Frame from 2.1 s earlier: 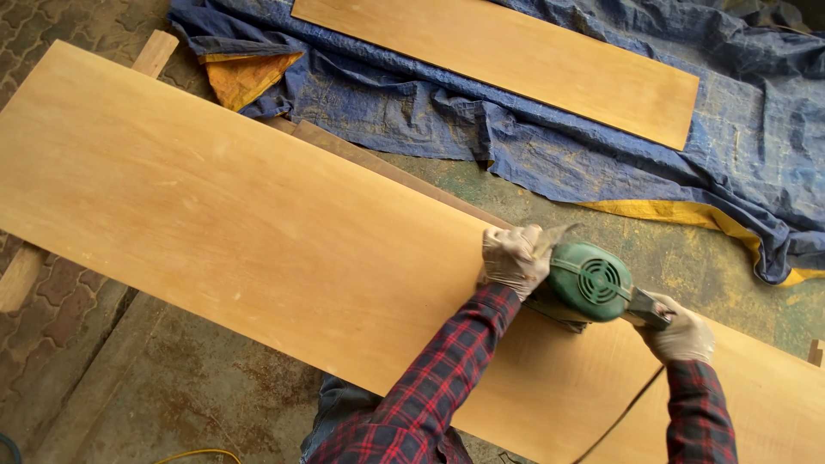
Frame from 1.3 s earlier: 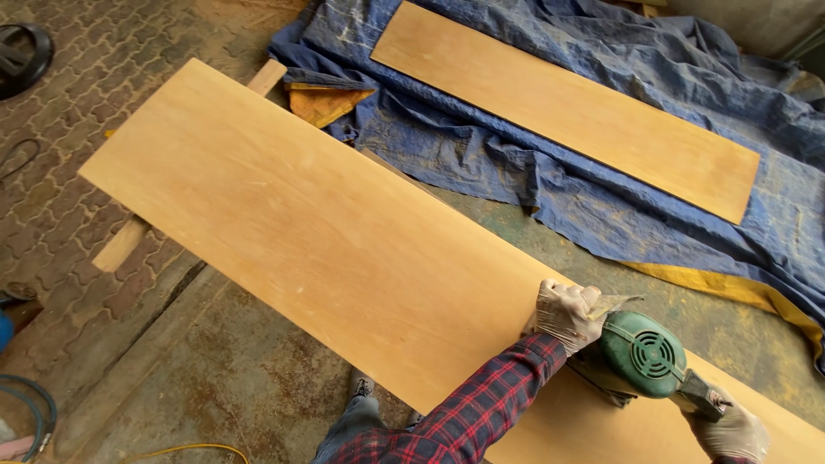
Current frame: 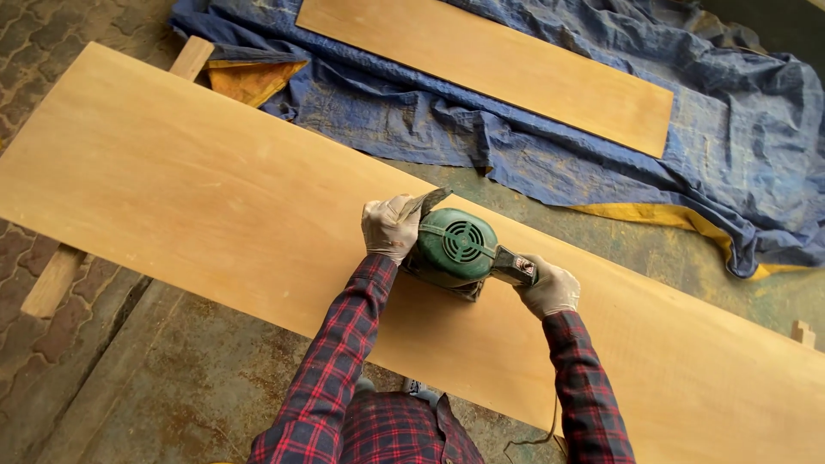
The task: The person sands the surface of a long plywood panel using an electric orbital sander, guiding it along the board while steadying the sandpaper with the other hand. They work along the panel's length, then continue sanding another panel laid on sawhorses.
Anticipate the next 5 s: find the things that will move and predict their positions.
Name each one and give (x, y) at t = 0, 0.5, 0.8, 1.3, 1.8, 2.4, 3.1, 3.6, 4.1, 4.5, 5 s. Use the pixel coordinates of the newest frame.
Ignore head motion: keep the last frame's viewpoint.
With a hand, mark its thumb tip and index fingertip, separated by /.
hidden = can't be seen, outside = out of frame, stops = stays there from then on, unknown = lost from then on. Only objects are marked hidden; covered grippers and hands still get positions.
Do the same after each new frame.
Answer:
green electric sander: (458, 249) (513, 266) (535, 281) (498, 283) (446, 290) (428, 321) (568, 355) (586, 363) (548, 354) (514, 345) (456, 330)
worn piece of sandpaper: (427, 202) (489, 217) (515, 232) (479, 233) (419, 243) (402, 270) (545, 316) (565, 326) (523, 316) (486, 307) (420, 290)
left hand: (420, 204)/(413, 201) (488, 217)/(477, 218) (510, 231)/(499, 232) (474, 234)/(465, 229) (413, 243)/(405, 242) (395, 270)/(387, 270) (542, 317)/(535, 321) (566, 328)/(551, 328) (520, 318)/(510, 321) (482, 307)/(469, 315) (416, 290)/(407, 291)
right hand: (511, 276)/(519, 258) (557, 300)/(570, 282) (569, 321)/(586, 304) (539, 324)/(554, 307) (498, 324)/(509, 303) (487, 353)/(499, 327) (607, 385)/(620, 358) (622, 390)/(635, 368) (589, 381)/(602, 356) (560, 370)/(572, 343) (505, 362)/(517, 328)

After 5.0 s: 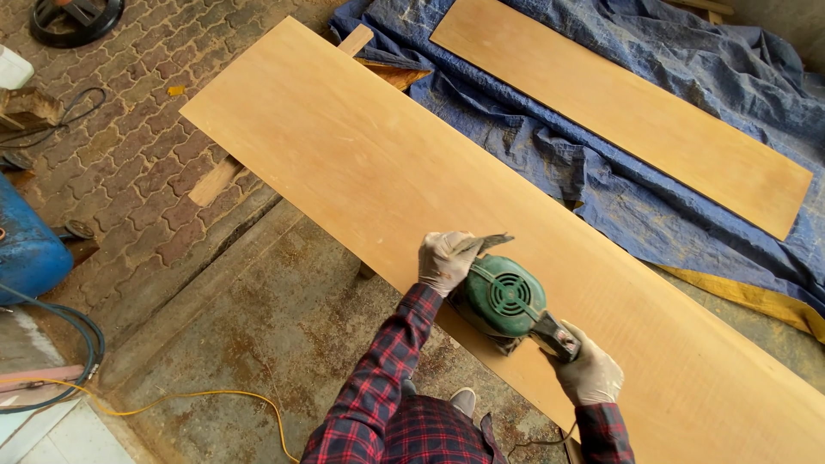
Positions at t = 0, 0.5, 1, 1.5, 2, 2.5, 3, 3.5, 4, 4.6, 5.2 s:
green electric sander: (505, 298) (421, 271) (381, 249) (385, 248) (413, 278) (479, 314) (605, 393) (622, 420) (626, 426) outside (674, 448)
worn piece of sandpaper: (485, 242) (401, 213) (356, 192) (361, 193) (391, 224) (457, 257) (581, 342) (606, 369) (609, 371) (690, 426) (664, 409)
left hand: (481, 240)/(472, 241) (393, 212)/(388, 211) (347, 192)/(341, 190) (352, 191)/(347, 190) (384, 224)/(375, 221) (450, 255)/(445, 257) (581, 345)/(566, 341) (603, 370)/(598, 369) (611, 370)/(600, 364) (692, 425)/(667, 421) (666, 409)/(638, 408)
right hand: (543, 351)/(564, 323) (468, 323)/(483, 300) (438, 296)/(447, 274) (443, 295)/(451, 273) (470, 329)/(480, 305) (531, 362)/(543, 340) (641, 439)/(661, 418) outside/(675, 449) outside/(680, 453) outside outside

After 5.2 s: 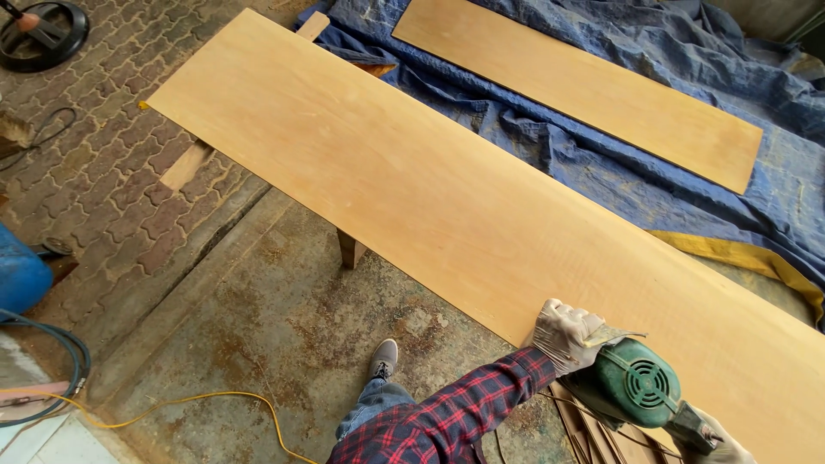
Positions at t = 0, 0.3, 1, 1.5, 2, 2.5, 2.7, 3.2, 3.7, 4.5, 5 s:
green electric sander: (634, 384) (601, 360) (505, 296) (450, 261) (393, 215) (357, 176) (350, 169) (357, 174) (392, 195) (425, 242) (323, 198)
worn piece of sandpaper: (612, 335) (578, 313) (482, 248) (424, 212) (368, 165) (332, 124) (326, 117) (332, 122) (366, 142) (385, 183) (304, 143)
left hand: (613, 335)/(589, 338) (579, 312)/(559, 316) (478, 246)/(467, 245) (421, 215)/(413, 210) (364, 165)/(358, 165) (326, 124)/(322, 121) (318, 117)/(312, 115) (324, 122)/(319, 120) (359, 141)/(353, 138) (383, 183)/(375, 177) (300, 145)/(292, 145)
right hand: (672, 423)/(671, 409) (643, 409)/(649, 384) (552, 343)/(565, 319) (502, 306)/(513, 289) (448, 255)/(459, 240) (410, 214)/(423, 202) (406, 208)/(415, 193) (415, 213)/(422, 196) (446, 239)/(455, 224) (475, 291)/(485, 272) (378, 245)/(389, 220)

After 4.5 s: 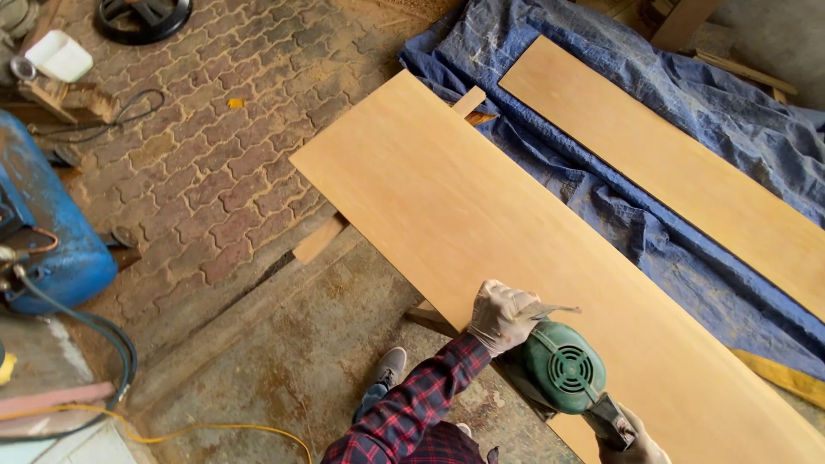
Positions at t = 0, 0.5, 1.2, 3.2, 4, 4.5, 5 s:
green electric sander: (563, 369) (460, 299) (460, 284) (601, 389) (497, 234) (474, 199) (556, 244)
worn piece of sandpaper: (548, 311) (453, 239) (444, 228) (591, 332) (491, 178) (472, 145) (550, 182)
left hand: (545, 310)/(537, 300) (448, 239)/(440, 238) (438, 227)/(432, 227) (584, 332)/(575, 324) (486, 178)/(480, 176) (466, 142)/(462, 139) (546, 183)/(538, 181)
right hand: (599, 423)/(614, 404) (510, 359)/(528, 336) (515, 339)/(528, 312) unknown

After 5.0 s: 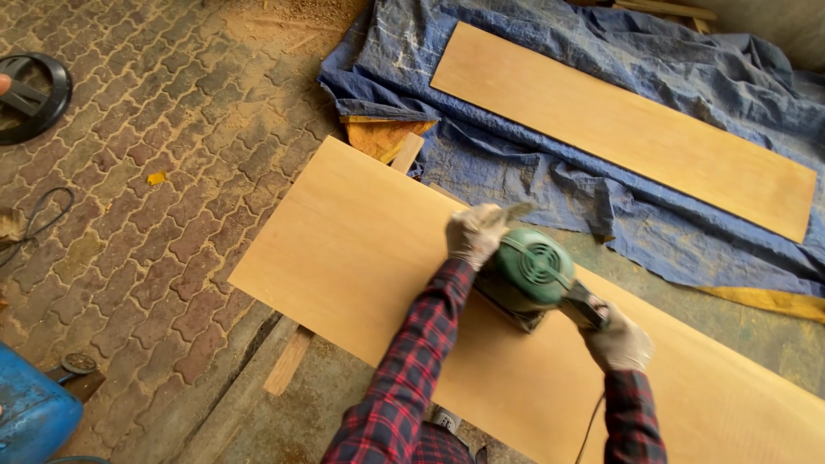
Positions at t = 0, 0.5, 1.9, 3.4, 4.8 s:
green electric sander: (532, 271) (592, 291) (475, 239) (702, 360) (447, 240)
worn piece of sandpaper: (512, 214) (571, 239) (451, 181) (685, 307) (421, 185)
left hand: (508, 215)/(499, 216) (568, 240)/(557, 237) (444, 182)/(437, 182) (674, 307)/(659, 307) (420, 183)/(413, 181)
right hand: (577, 317)/(596, 303) (617, 338)/(640, 336) (529, 278)/(542, 260) (713, 389)/(721, 377) (493, 293)/(512, 269)

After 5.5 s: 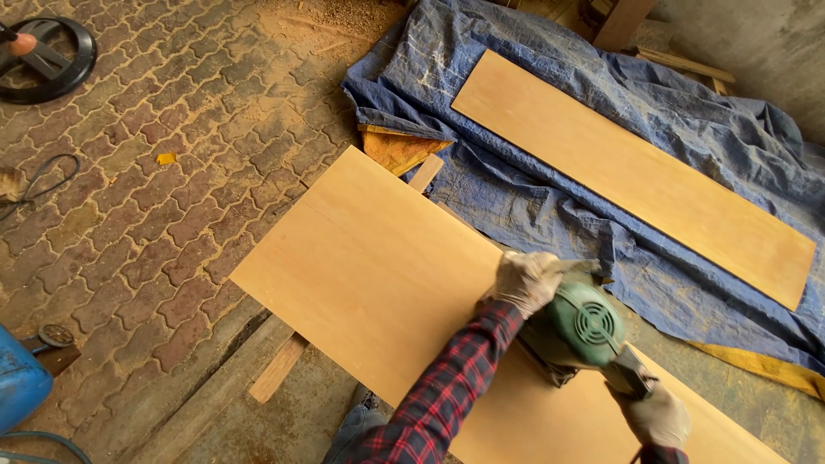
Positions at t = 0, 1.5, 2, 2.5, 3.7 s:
green electric sander: (584, 326) (455, 275) (557, 350) (614, 414) (466, 324)
worn piece of sandpaper: (575, 268) (437, 217) (535, 294) (599, 365) (444, 271)
left hand: (566, 268)/(553, 270) (432, 217)/(427, 213) (529, 296)/(523, 292) (592, 368)/(582, 358) (439, 269)/(432, 269)
right hand: (608, 383)/(634, 382) (495, 327)/(514, 307) (588, 398)/(612, 383) (637, 454)/(658, 439) (513, 368)/(527, 346)

